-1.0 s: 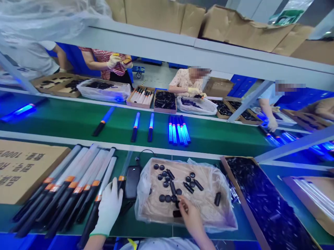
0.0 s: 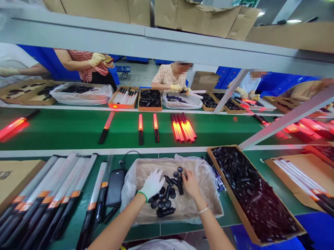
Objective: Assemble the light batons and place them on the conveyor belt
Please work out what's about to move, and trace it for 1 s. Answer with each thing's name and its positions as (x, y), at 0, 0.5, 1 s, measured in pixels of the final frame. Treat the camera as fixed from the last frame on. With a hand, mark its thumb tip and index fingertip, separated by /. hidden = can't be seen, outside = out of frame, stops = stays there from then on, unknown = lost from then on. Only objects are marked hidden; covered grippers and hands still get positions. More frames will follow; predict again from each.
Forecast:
pile of black caps and plastic parts: (168, 193) (167, 200) (166, 200)
left hand: (166, 181)/(166, 175) (151, 197)/(154, 196) (151, 200)/(150, 194)
right hand: (183, 175)/(182, 169) (181, 177)/(177, 170) (170, 179)/(169, 174)

